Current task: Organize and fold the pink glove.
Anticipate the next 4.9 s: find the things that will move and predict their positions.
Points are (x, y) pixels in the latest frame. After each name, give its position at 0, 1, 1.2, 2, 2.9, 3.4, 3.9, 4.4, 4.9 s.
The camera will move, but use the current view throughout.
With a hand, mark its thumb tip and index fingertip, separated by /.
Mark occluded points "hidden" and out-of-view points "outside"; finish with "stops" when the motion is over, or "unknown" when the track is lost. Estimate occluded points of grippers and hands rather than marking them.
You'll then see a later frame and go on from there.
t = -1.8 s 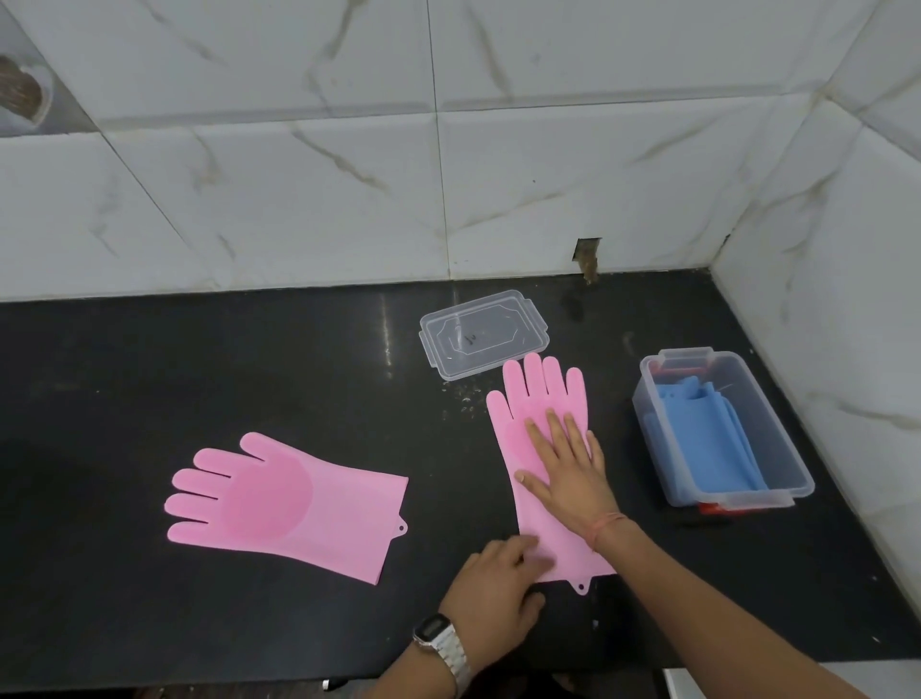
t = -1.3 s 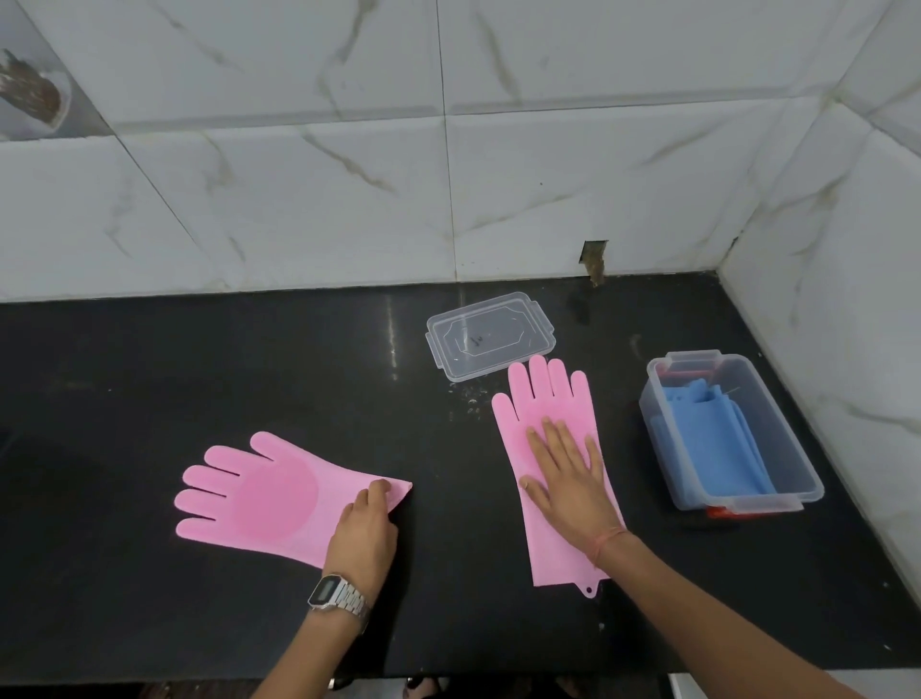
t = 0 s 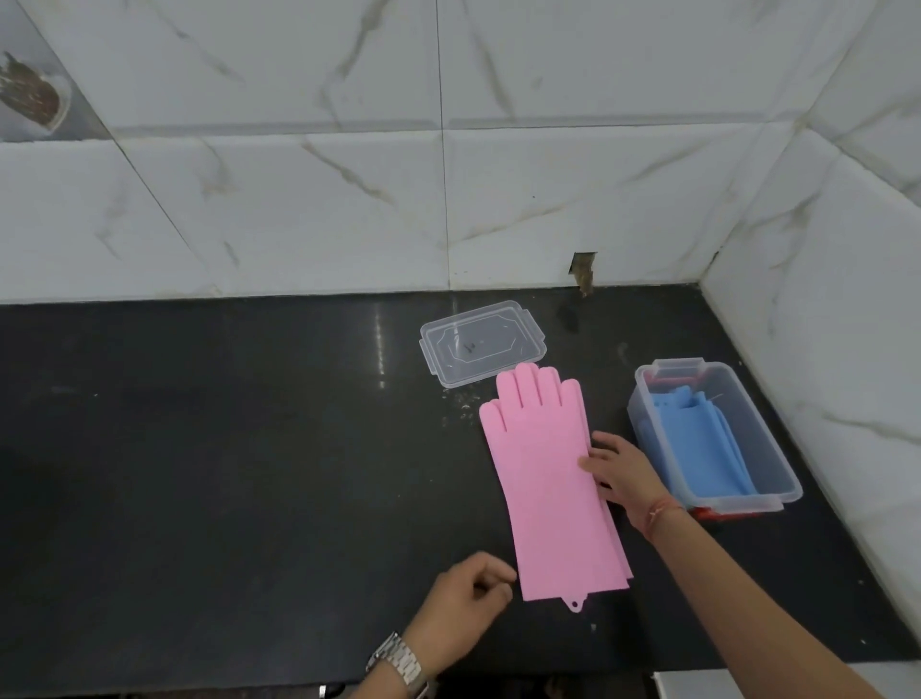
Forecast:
pink rubber glove: (616, 545) hidden hidden hidden (530, 574) (533, 574) (561, 581) (557, 513) (554, 511)
pink rubber glove: (551, 486) (558, 479) (557, 477) (556, 478) (553, 475) (556, 475) (561, 495) (559, 509) (556, 507)
left hand: (506, 591)/(514, 582) (500, 427)/(502, 411) (502, 424)/(503, 411) (509, 468)/(524, 466) (517, 544)/(525, 533) (522, 553)/(528, 545) (531, 600)/(560, 526) (523, 509)/(506, 536) (528, 523)/(509, 524)
right hand: (577, 461)/(586, 438) (579, 454)/(580, 415) (582, 457)/(581, 418) (589, 530)/(611, 493) (601, 544)/(609, 555) (605, 551)/(612, 529) (602, 550)/(573, 513) (598, 481)/(586, 474) (580, 524)/(625, 496)

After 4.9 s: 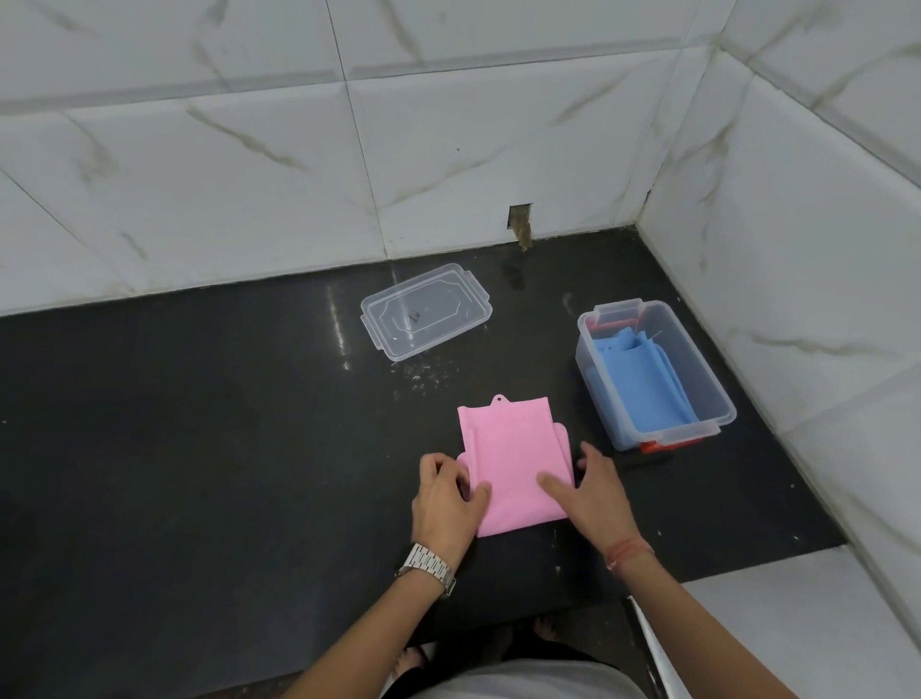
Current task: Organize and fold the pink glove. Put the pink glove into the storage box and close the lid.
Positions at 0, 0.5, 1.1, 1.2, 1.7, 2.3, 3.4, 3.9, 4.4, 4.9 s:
pink rubber glove: (512, 467) (539, 470) (740, 334) (727, 344) (740, 354) (711, 341) (679, 327) (673, 324) (709, 331) (705, 337)
pink rubber glove: (509, 464) (536, 467) (737, 331) (725, 341) (739, 351) (709, 336) (677, 324) (671, 321) (706, 329) (703, 335)
left hand: (487, 483)/(468, 487) (493, 491)/(470, 467) (645, 376)/(631, 366) (641, 380)/(624, 374) (635, 371)/(639, 310) (657, 390)/(646, 361) (639, 399)/(649, 365) (630, 402)/(644, 372) (655, 408)/(631, 389) (635, 437)/(629, 409)
right hand: (537, 476)/(578, 442) (532, 466)/(536, 452) (674, 339)/(672, 334) (666, 346)/(667, 337) (652, 354)/(666, 310) (658, 363)/(666, 323) (640, 371)/(646, 338) (637, 372)/(640, 338) (645, 386)/(640, 358) (654, 404)/(642, 368)

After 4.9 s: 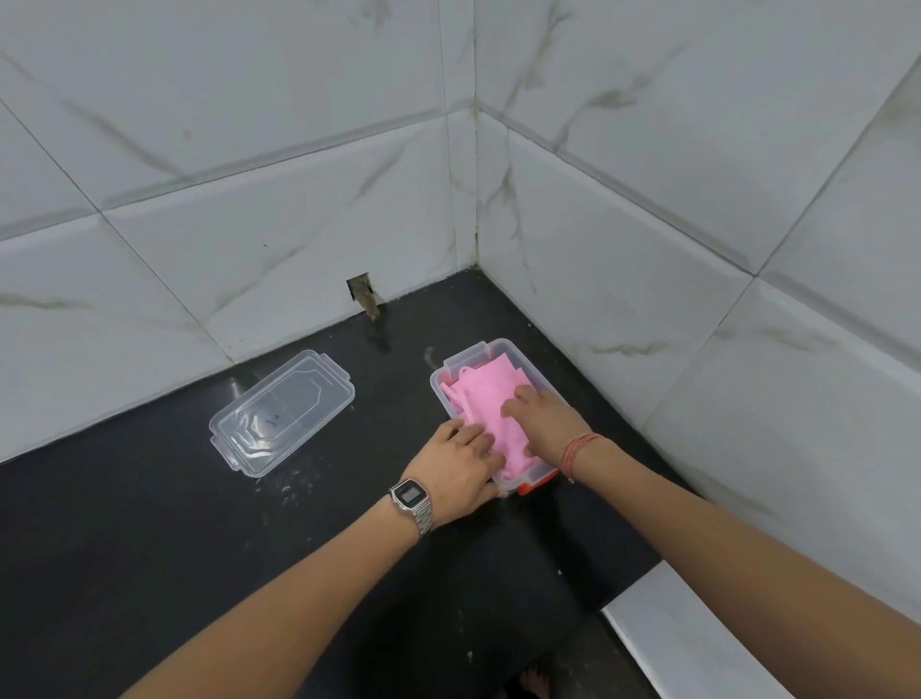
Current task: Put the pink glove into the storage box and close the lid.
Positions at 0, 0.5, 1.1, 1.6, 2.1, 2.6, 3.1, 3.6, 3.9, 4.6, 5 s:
pink rubber glove: (492, 402) (480, 397) (487, 406) (486, 410) (458, 431) stops
pink rubber glove: (489, 401) (477, 396) (485, 406) (483, 410) (455, 431) stops
clear plastic lid: (282, 412) (282, 412) (282, 412) (282, 412) (281, 422) (322, 383) (409, 386) (480, 420) (478, 422) stops
clear storage box with red latches: (505, 417) (505, 417) (505, 417) (505, 417) (505, 417) (505, 417) (505, 417) (505, 417) (505, 417) (505, 417) (464, 437)
left hand: (505, 486)/(499, 455) (503, 487)/(485, 457) (470, 436)/(468, 408) (432, 429)/(444, 394) (291, 457)/(293, 454) (303, 425)/(295, 421) (370, 422)/(375, 421) (460, 449)/(453, 458) (456, 451)/(445, 457) (415, 409)/(407, 415) (416, 420)/(414, 428)
right hand: (524, 439)/(505, 406) (515, 433)/(499, 395) (523, 434)/(514, 389) (518, 431)/(511, 389) (472, 467)/(475, 430) (475, 479)/(458, 443) (489, 422)/(492, 387) (541, 418)/(551, 392) (534, 432)/(544, 408) (520, 431)/(530, 390) (521, 421)/(513, 389)

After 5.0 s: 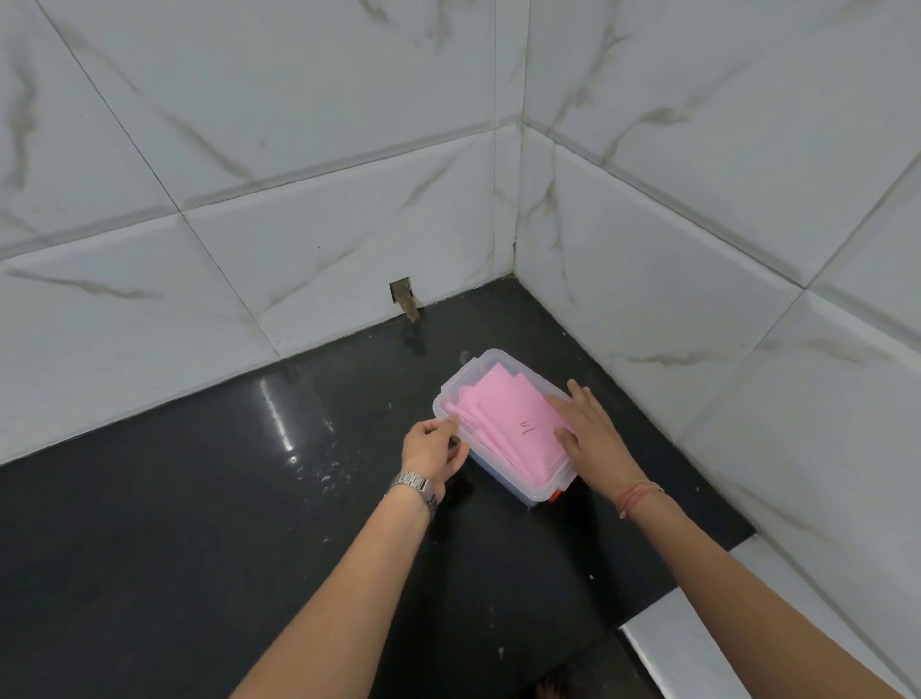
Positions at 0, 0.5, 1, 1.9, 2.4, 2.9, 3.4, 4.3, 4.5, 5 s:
pink rubber glove: (511, 424) (509, 455) (513, 457) (483, 448) (480, 444) (473, 445) (475, 445) (482, 432) (478, 428) (469, 420)
clear plastic lid: (509, 424) (514, 451) (519, 453) (487, 443) (486, 443) (474, 445) (475, 445) (481, 428) (481, 426) (466, 419)
clear storage box with red latches: (511, 431) (510, 460) (516, 462) (479, 451) (478, 450) (467, 452) (470, 452) (474, 439) (476, 434) (452, 424)
left hand: (454, 418)/(452, 426) (493, 501)/(484, 511) (440, 412)/(437, 413) (516, 509)/(506, 523) (426, 417)/(417, 430) (416, 434)/(406, 450) (415, 435)/(408, 449) (428, 386)/(441, 366) (414, 398)/(431, 395) (435, 458)/(427, 473)
right hand: (558, 424)/(550, 393) (548, 405)/(524, 408) (460, 565)/(449, 569) (559, 428)/(558, 444) (515, 491)/(523, 499) (521, 471)/(536, 460) (522, 464)/(567, 442) (529, 455)/(560, 440) (546, 419)/(561, 410) (506, 450)/(514, 444)

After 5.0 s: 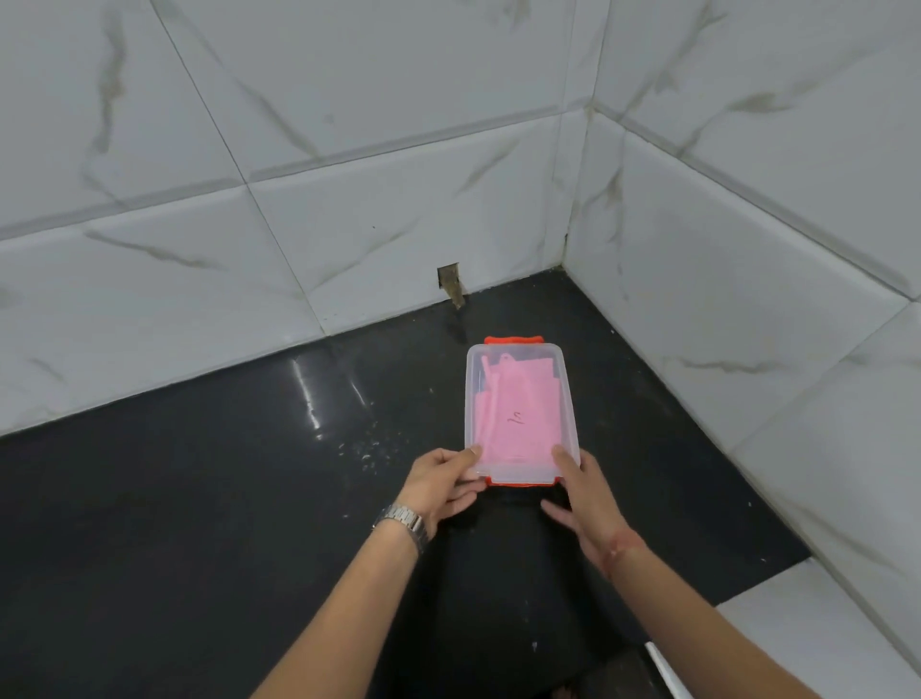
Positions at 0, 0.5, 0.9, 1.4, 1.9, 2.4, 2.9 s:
pink rubber glove: (518, 412) (520, 412) (516, 408) (516, 408) (516, 408) (537, 398) (578, 360)
clear plastic lid: (520, 411) (521, 413) (520, 410) (517, 408) (518, 407) (539, 401) (585, 367)
clear storage box with red latches: (520, 415) (521, 418) (520, 414) (517, 411) (518, 410) (539, 404) (585, 371)
left hand: (480, 447)/(470, 462) (479, 445)/(472, 464) (485, 451)/(482, 464) (486, 449)/(481, 463) (485, 450)/(481, 465) (523, 441)/(501, 404) (586, 402)/(553, 369)
right hand: (553, 445)/(560, 440) (558, 466)/(562, 473) (536, 495)/(583, 440) (530, 492)/(527, 458) (534, 485)/(531, 461) (550, 446)/(556, 430) (597, 391)/(594, 358)

